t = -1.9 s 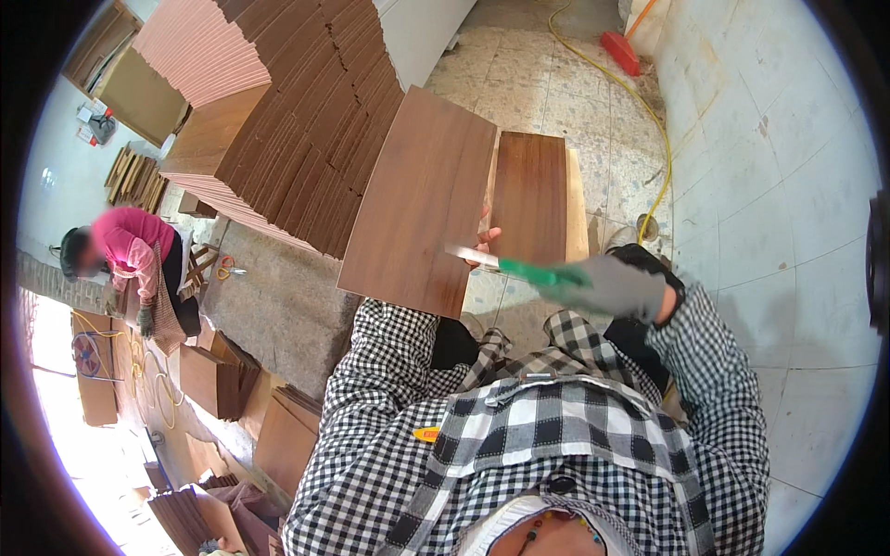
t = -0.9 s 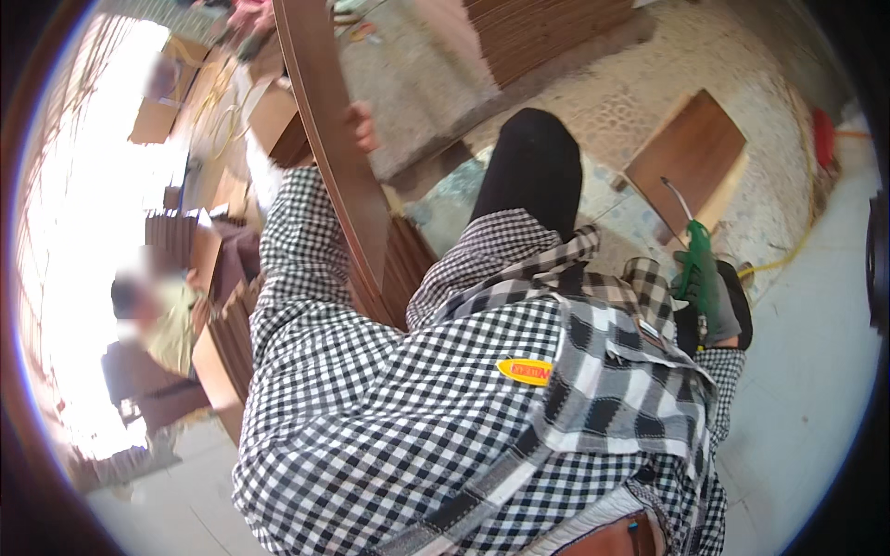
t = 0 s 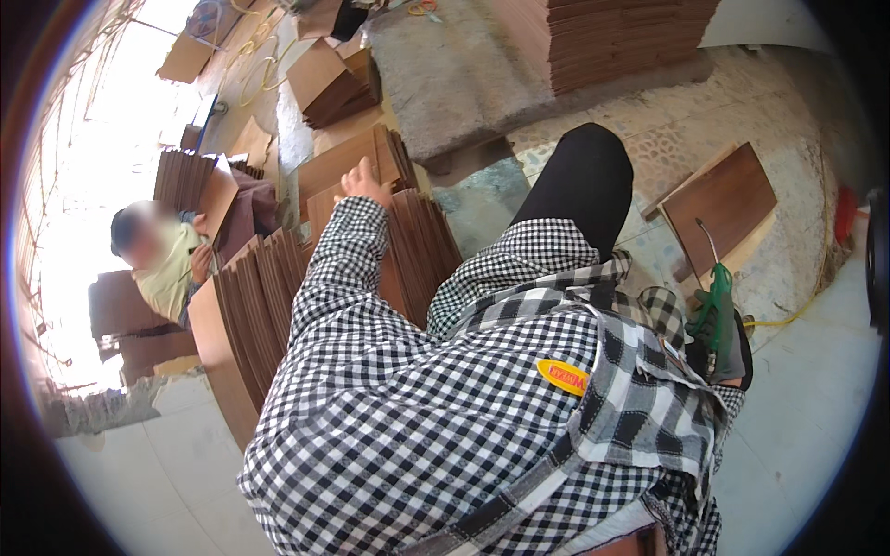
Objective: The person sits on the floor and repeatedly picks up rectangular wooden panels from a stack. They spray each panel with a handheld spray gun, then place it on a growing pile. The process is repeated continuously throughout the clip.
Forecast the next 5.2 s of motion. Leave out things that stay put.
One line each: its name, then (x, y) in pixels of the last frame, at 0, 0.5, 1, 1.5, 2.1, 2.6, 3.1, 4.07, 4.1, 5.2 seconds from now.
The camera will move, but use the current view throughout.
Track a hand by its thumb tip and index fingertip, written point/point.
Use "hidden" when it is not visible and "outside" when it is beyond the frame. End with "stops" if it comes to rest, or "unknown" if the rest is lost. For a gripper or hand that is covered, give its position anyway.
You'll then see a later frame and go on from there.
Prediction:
green spray gun with metal nozzle: (720, 286) (668, 250) (723, 316) (753, 242) (739, 308) (697, 290) (769, 287) (745, 287) (767, 291) (736, 283)
brown wooden panel: (720, 208) (720, 208) (721, 217) (709, 219) (681, 221) (693, 107) (681, 97) (677, 91) (675, 84) (343, 278)
left hand: (390, 185)/(366, 164) (393, 138)/(392, 137) (677, 220)/(658, 195) (654, 240)/(628, 230) (660, 186)/(653, 186) (713, 127)/(732, 165) (705, 118)/(724, 158) (703, 106)/(731, 150) (703, 102)/(732, 146) (308, 268)/(296, 273)
right hand: (723, 296)/(701, 293) (689, 279)/(666, 286) (727, 310)/(710, 332) (736, 243)/(729, 246) (736, 299)/(715, 315) (704, 319)/(715, 272) (736, 304)/(742, 291) (750, 308)/(725, 310) (754, 312)/(730, 310) (736, 301)/(716, 293)

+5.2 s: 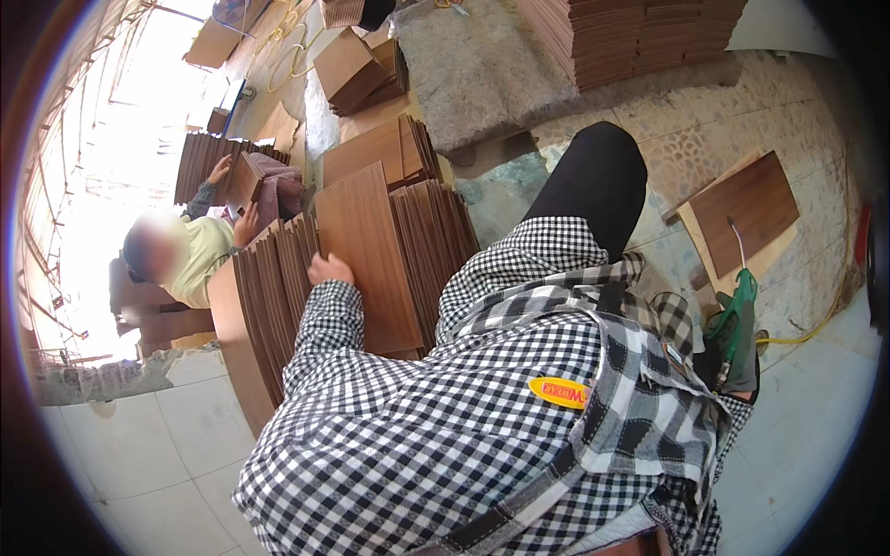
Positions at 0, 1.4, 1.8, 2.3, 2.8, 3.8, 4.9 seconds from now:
green spray gun with metal nozzle: (743, 291) (715, 314) (756, 229) (724, 278) (781, 314) (786, 243) (764, 293)
brown wooden panel: (744, 213) (742, 216) (719, 221) (693, 224) (715, 114) (710, 111) (369, 242)
left hand: (333, 247)/(321, 251) (696, 219)/(675, 196) (662, 233)/(645, 220) (667, 190)/(661, 188) (717, 141)/(730, 168) (717, 123)/(738, 180) (350, 240)/(329, 222)
right hand: (741, 308)/(723, 298) (720, 318)/(706, 334) (744, 225)/(735, 240) (732, 284)/(721, 292) (758, 340)/(761, 317) (797, 257)/(770, 258) (756, 309)/(744, 289)

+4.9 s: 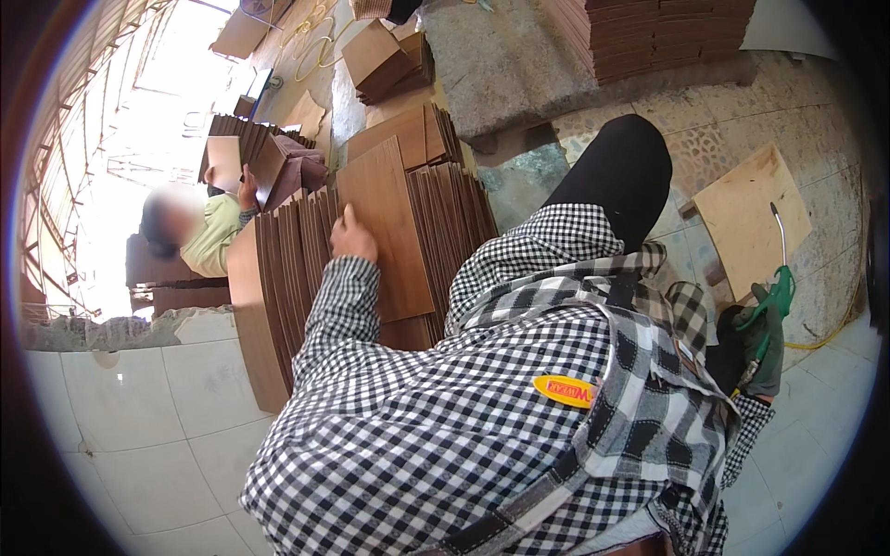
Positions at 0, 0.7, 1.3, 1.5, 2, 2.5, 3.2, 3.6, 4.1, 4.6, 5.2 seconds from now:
green spray gun with metal nozzle: (782, 289) (684, 288) (814, 418) (781, 430) (773, 444) (694, 384) (674, 293) stops
brown wooden panel: (385, 229) (408, 228) hidden hidden hidden hidden hidden hidden hidden hidden hidden
left hand: (366, 226)/(346, 208) (424, 183)/(400, 156) (456, 133)/(450, 123) (594, 79)/(597, 68) (714, 141)/(711, 136) (717, 121)/(721, 119) outside outside outside outside outside
right hand: (774, 306)/(761, 286) (726, 286)/(717, 299) (802, 433)/(799, 457) (776, 452)/(775, 470) (753, 467)/(753, 486) (690, 398)/(690, 387) outside outside outside outside outside

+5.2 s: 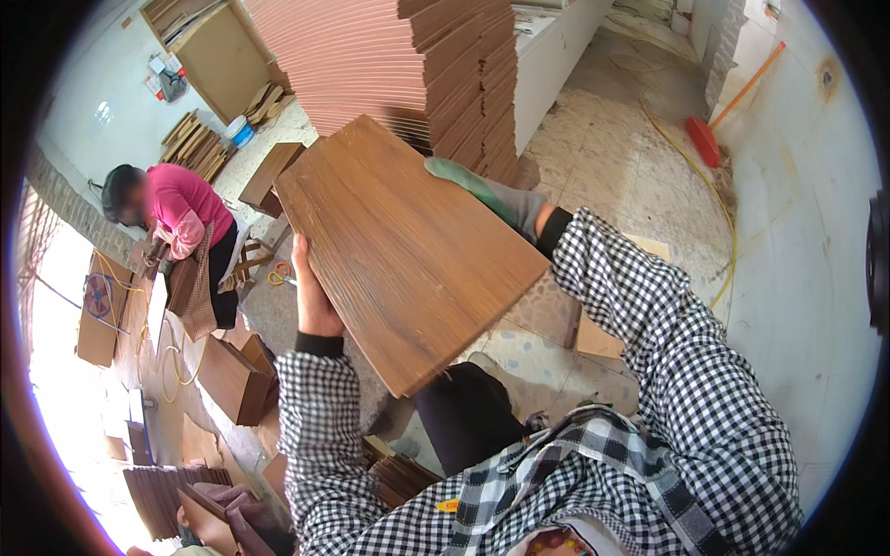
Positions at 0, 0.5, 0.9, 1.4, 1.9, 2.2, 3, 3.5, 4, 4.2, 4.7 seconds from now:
bundle of brown wooden panels: (403, 250) (610, 297) (651, 307) (631, 285) (621, 345) stops
bundle of brown wooden panels: hidden (343, 193) (343, 193) (343, 193) (343, 193) (343, 193) (332, 222) (368, 286) (535, 328) (637, 313) (653, 277)
left hand: (299, 236)/(339, 225) (512, 253)/(524, 248) (610, 274)/(596, 276) (606, 275)/(597, 282) (367, 271)/(370, 263) (320, 278)/(335, 275) (315, 254)/(329, 249) (311, 299)/(340, 288) (434, 302)/(468, 299) (569, 278)/(581, 278) (561, 249)/(569, 266)
right hand: (435, 160)/(406, 180) (658, 263)/(617, 257) (693, 306)/(670, 304) (668, 300)/(662, 299) (576, 216)/(564, 208) (438, 206)/(445, 188) (386, 207)/(411, 196) (399, 234)/(389, 244) (606, 284)/(565, 278) (689, 307)/(666, 293) (731, 322)/(714, 334)

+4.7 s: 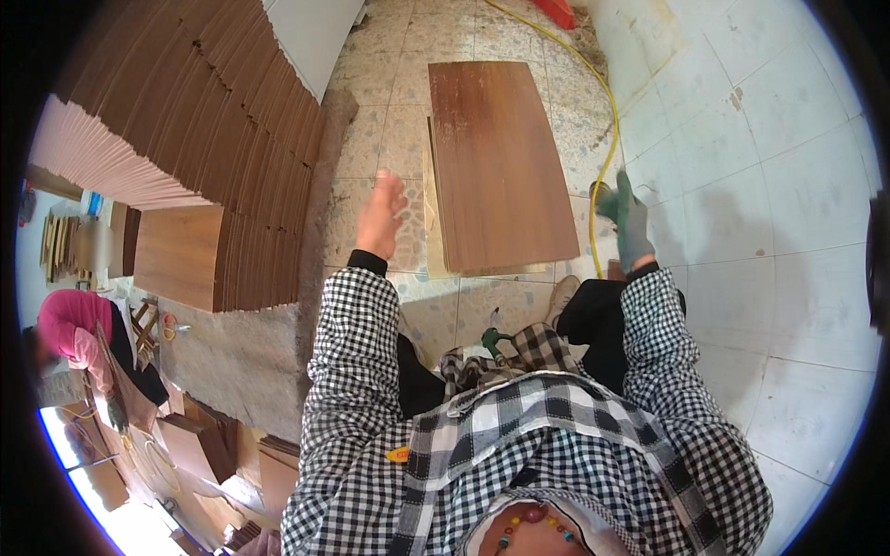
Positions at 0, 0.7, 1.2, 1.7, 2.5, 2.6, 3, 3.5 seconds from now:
green spray gun with metal nozzle: (491, 338) (491, 338) (491, 338) (461, 297) (518, 276) (511, 251) (566, 201) (587, 215)
brown wooden panel: (501, 161) (501, 161) (501, 161) (501, 161) (501, 161) (501, 161) (476, 148) (475, 158)
left hand: (381, 172)/(403, 183) (442, 281)/(444, 269) (485, 371)/(478, 368) (437, 272)/(405, 257) (389, 186)/(393, 187) (396, 177)/(402, 181) (438, 180)/(407, 181) (426, 187)/(409, 196)
right hand: (609, 179)/(595, 195) (487, 326)/(499, 316) (499, 333)/(511, 324) (500, 324)/(479, 298) (534, 290)/(526, 277) (527, 273)/(522, 262) (566, 226)/(562, 235) (581, 236)/(575, 238)

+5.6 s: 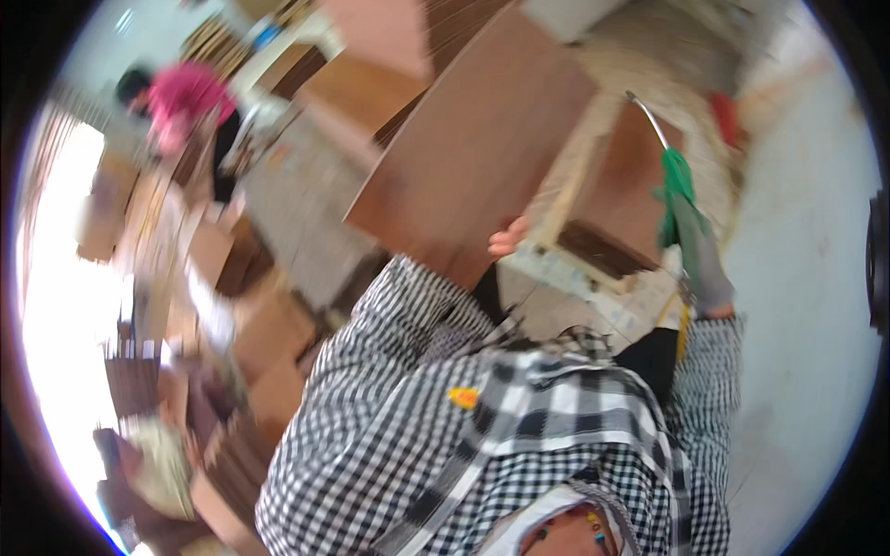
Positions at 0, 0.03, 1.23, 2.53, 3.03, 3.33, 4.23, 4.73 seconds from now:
green spray gun with metal nozzle: (676, 178) (656, 191) (654, 235) (647, 316) (662, 335) (686, 343) (647, 222) (648, 288)
brown wooden panel: (473, 150) (457, 161) (258, 350) hidden hidden hidden hidden hidden
brown wooden panel: (634, 181) (634, 181) (634, 181) (634, 181) (634, 181) (634, 181) (612, 221) (613, 219)
left hand: (480, 177)/(528, 188) (471, 185)/(521, 192) (294, 308)/(272, 305) (370, 381)/(372, 366) (373, 333)/(371, 324) (524, 173)/(515, 156) (560, 240)/(548, 228) (557, 198)/(555, 188)
right hand: (651, 225)/(638, 214) (649, 231)/(629, 220) (660, 254)/(638, 248) (647, 344)/(634, 332) (652, 356)/(646, 353) (661, 364)/(657, 359) (641, 236)/(633, 239) (651, 315)/(642, 316)

